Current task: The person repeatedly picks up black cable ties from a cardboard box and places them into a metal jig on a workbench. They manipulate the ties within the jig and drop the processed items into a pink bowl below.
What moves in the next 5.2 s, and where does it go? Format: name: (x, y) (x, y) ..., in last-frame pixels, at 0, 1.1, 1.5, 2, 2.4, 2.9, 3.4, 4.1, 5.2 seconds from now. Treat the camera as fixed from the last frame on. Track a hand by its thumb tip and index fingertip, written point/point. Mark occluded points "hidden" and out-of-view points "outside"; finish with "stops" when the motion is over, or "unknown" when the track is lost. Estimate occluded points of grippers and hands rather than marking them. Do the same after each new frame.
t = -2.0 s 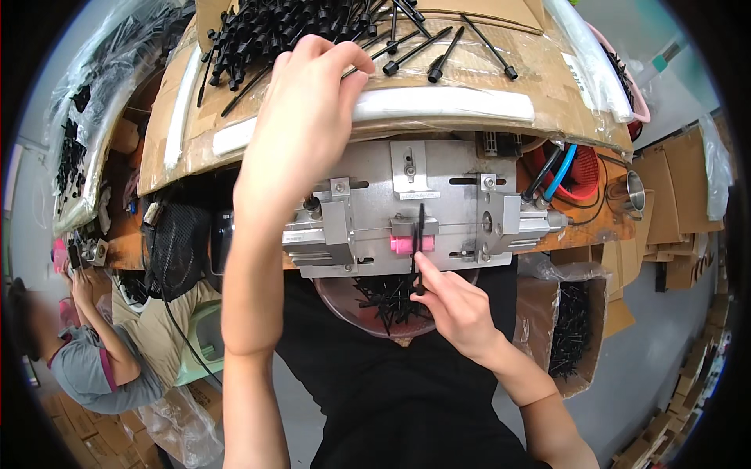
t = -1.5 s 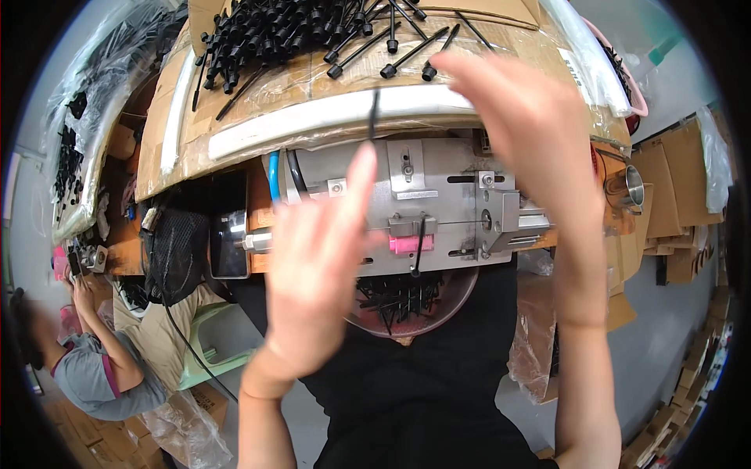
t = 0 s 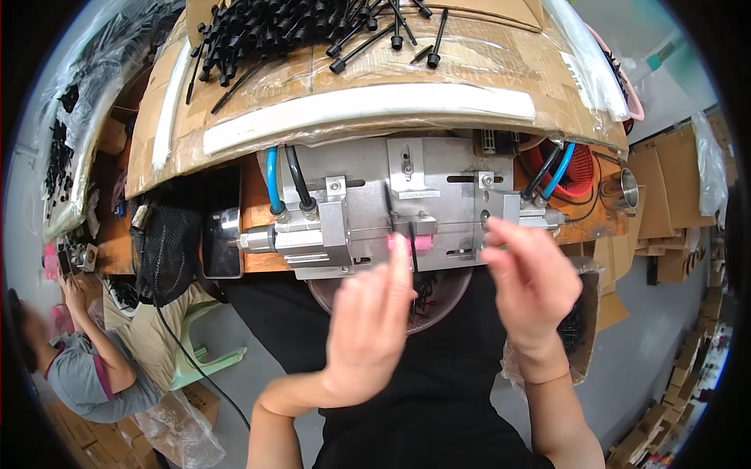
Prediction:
black cable tie: (439, 39) (524, 24) (591, 141) (417, 237) (420, 236) (421, 258) hidden hidden hidden
black cable tie: (361, 48) (369, 157) (420, 226) hidden hidden hidden hidden hidden hidden
black cable tie: hidden hidden hidden hidden hidden hidden hidden outside (412, 235)
black cable tie: hidden hidden hidden hidden hidden hidden (432, 5) outside (528, 3)
left hand: (388, 292)/(398, 235) (370, 239)/(383, 175) (406, 285)/(422, 235) (380, 305)/(384, 249) (381, 307)/(383, 250) (334, 179)/(355, 111) (393, 59)/(397, 42) outside (405, 298)/(415, 251)
right hand: (471, 254)/(492, 219) (528, 57)/(524, 48) (574, 206)/(584, 186) (414, 288)/(417, 246) (418, 288)/(421, 248) (465, 114)/(465, 100) (507, 69)/(510, 60) (481, 68)/(484, 60) (538, 19)/outside

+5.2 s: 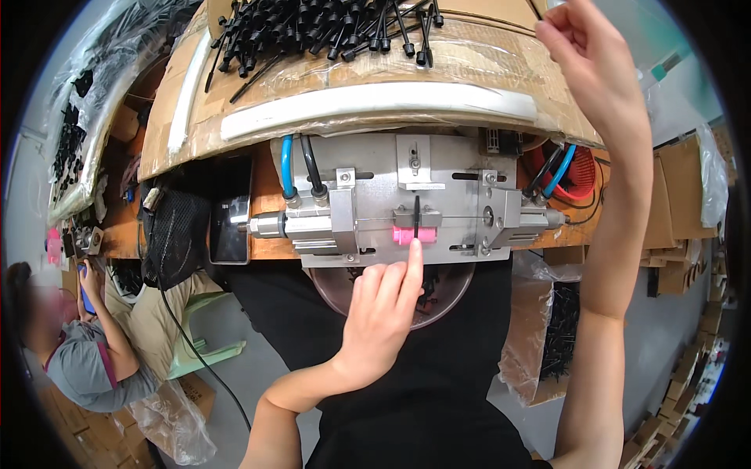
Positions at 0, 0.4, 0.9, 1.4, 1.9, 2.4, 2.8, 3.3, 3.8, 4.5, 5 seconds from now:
black cable tie: (534, 9) (592, 127) (421, 231) hidden hidden hidden hidden hidden hidden hidden hidden
black cable tie: hidden hidden hidden hidden outside outside (422, 221) hidden hidden hidden hidden
black cable tie: hidden hidden hidden hidden (427, 63) (401, 62) (609, 48) (473, 233) (422, 229) (433, 222) hidden
black cable tie: hidden hidden hidden hidden hidden (396, 56) (396, 56) (396, 56) (408, 50) (377, 55) (424, 223)
black cable tie: hidden hidden hidden hidden hidden hidden hidden hidden hidden (550, 6) (645, 126)
left hand: (408, 291)/(419, 244) (415, 281)/(425, 233) (388, 297)/(390, 238) (379, 41)/(391, 24) outside (304, 60)/(301, 13) (411, 280)/(425, 234) (417, 243)/(433, 181) (399, 81)/(396, 71) (376, 136)/(379, 52) (416, 278)/(430, 234)
right hand: (542, 25)/outside (582, 191)/(590, 155) (413, 279)/(419, 236) (482, 11)/outside (524, 61)/(511, 47) (428, 93)/(416, 86) (637, 62)/(600, 24) (437, 293)/(465, 247) (409, 286)/(421, 236) (555, 14)/(548, 2) (658, 167)/(641, 127)

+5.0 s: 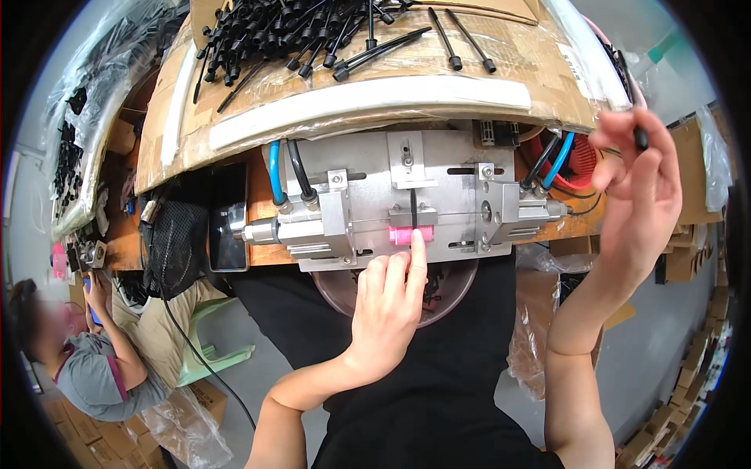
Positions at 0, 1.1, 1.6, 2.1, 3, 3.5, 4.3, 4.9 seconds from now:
black cable tie: (632, 103) (407, 242) hidden hidden hidden hidden hidden hidden
black cable tie: (381, 53) (381, 53) (397, 64) (357, 173) hidden hidden hidden hidden
black cable tie: hidden hidden hidden (399, 71) (416, 71) (399, 224) hidden hidden
black cable tie: (445, 39) (445, 39) (450, 36) (498, 25) (409, 234) hidden hidden hidden
black cable tie: (471, 41) (471, 41) (471, 41) (471, 41) (471, 41) (461, 48) (409, 227) hidden
black cable tie: hidden hidden hidden (370, 26) (370, 26) (370, 26) (367, 27) (392, 130)
left hand: (411, 278)/(420, 233) (321, 98)/(329, 75) (347, 80)/(354, 64) (357, 253)/(361, 186) (368, 69)/(375, 62) (389, 286)/(399, 238) (354, 54)/(354, 35) outside
right hand: (651, 147)/(630, 105) (457, 199)/(458, 166) (463, 59)/(477, 53) (538, 34)/(522, 32) (413, 285)/(408, 245) (505, 65)/(492, 34) (413, 280)/(407, 240) (396, 51)/(397, 44)

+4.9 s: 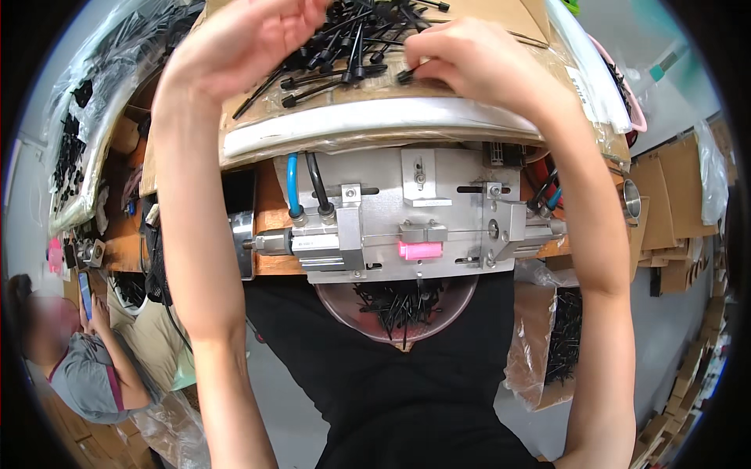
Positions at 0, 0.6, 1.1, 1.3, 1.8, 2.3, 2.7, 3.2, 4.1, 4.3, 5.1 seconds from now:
black cable tie: (415, 146) (425, 239) (426, 241) (423, 251) (420, 261) hidden hidden hidden hidden hidden hidden
black cable tie: (414, 70) (601, 80) (470, 241) (426, 245) (444, 251) (427, 244) (421, 255) hidden hidden hidden hidden
black cable tie: hidden (322, 90) (322, 90) (322, 90) (322, 90) (322, 90) (322, 90) (367, 89) (348, 73) (349, 73) (360, 130)
black cable tie: hidden hidden hidden hidden hidden hidden hidden (408, 62) (445, 58) (440, 47) (431, 15)
left hand: outside (416, 300)/(428, 251) (415, 302)/(421, 248) (404, 311)/(405, 258) (394, 310)/(399, 257) (403, 315)/(406, 261) (278, 117)/(289, 86) (333, 95)/(344, 80) (295, 113)/(306, 98) (304, 116)/(319, 102) (352, 204)/(348, 114)
right hand: (424, 69)/(425, 62) (659, 127)/(622, 78) (453, 292)/(463, 257) (426, 295)/(428, 258) (433, 306)/(429, 276) (425, 291)/(425, 251) (457, 187)/(451, 164) (424, 65)/(430, 55) (480, 68)/(478, 64) (475, 53)/(478, 51) (471, 27)/(458, 16)

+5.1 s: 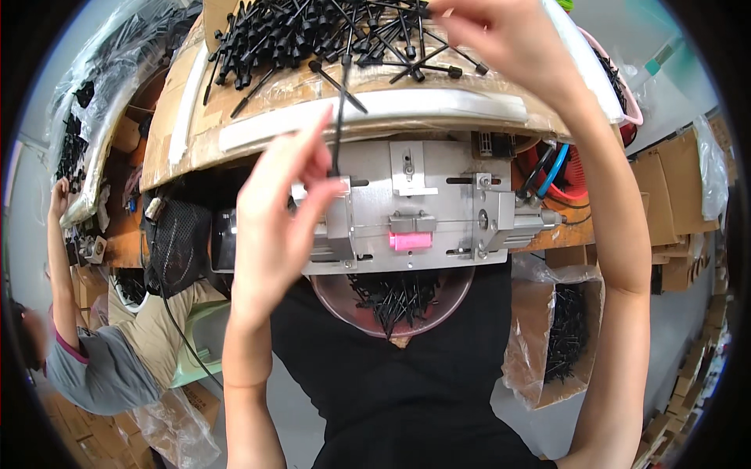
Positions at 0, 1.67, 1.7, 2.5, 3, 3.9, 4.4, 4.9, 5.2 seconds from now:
black cable tie: (405, 9) (408, 235) (408, 235) hidden hidden hidden hidden hidden hidden
black cable tie: hidden (343, 93) (343, 92) (408, 225) hidden hidden hidden hidden hidden
black cable tie: hidden hidden hidden (542, 127) (412, 236) hidden hidden hidden hidden
black cable tie: hidden (415, 69) (415, 69) (415, 69) (459, 88) hidden hidden hidden hidden
black cable tie: hidden (446, 54) (446, 54) (446, 54) (446, 54) (521, 137) (413, 237) stops
black cable tie: hidden hidden hidden hidden hidden (392, 63) (402, 80) (356, 164) (421, 178)
left hand: (335, 196)/(327, 108) (286, 126)/(297, 111) (282, 131)/(293, 116) (403, 287)/(412, 233) (479, 96)/(451, 77) (408, 243)/(427, 174) (411, 104)/(406, 85) (350, 218)/(350, 202) (411, 237)/(425, 208)
right hand: (447, 19)/(436, 9) (457, 206)/(444, 169) (478, 159)/(462, 127) (514, 220)/(531, 192) (406, 284)/(411, 235) (496, 228)/(507, 188) (412, 288)/(410, 248) (414, 54)/(426, 50) (426, 188)/(423, 173)

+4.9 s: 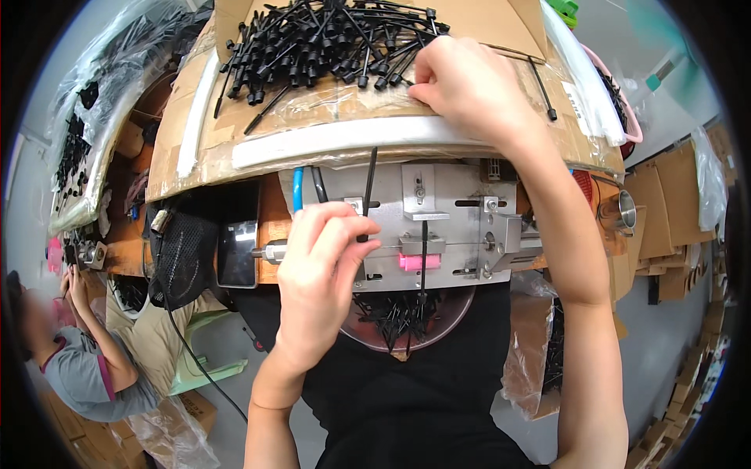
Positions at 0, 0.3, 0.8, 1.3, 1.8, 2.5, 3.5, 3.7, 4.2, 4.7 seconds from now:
black cable tie: (370, 188) (437, 206) hidden hidden hidden hidden hidden hidden hidden hidden
black cable tie: (542, 89) (542, 89) (542, 89) (536, 75) (599, 115) (456, 224) (467, 255) (423, 260) (413, 284) hidden
black cable tie: hidden hidden (384, 72) (333, 148) (419, 248) (460, 299) (416, 244) (414, 280) hidden hidden
black cable tie: hidden hidden hidden (365, 102) (365, 102) (365, 102) (365, 102) (368, 99) (355, 103) (420, 250)
left hand: (363, 241)/(365, 226) (423, 261)/(439, 235) (386, 79)/(400, 66) (330, 223)/(339, 189) (408, 308)/(421, 259) (423, 352)/(457, 317) (405, 299)/(417, 248) (336, 116)/(348, 97) (307, 140)/(328, 119) (408, 301)/(420, 254)
right hand: (427, 77)/(438, 73) (442, 217)/(439, 202) (601, 63)/(604, 57) (540, 109)/(538, 103) (607, 159)/(592, 121) (468, 268)/(455, 262) (448, 302)/(460, 268) (418, 303)/(424, 263) (431, 80)/(437, 65) (474, 2)/(468, 18)

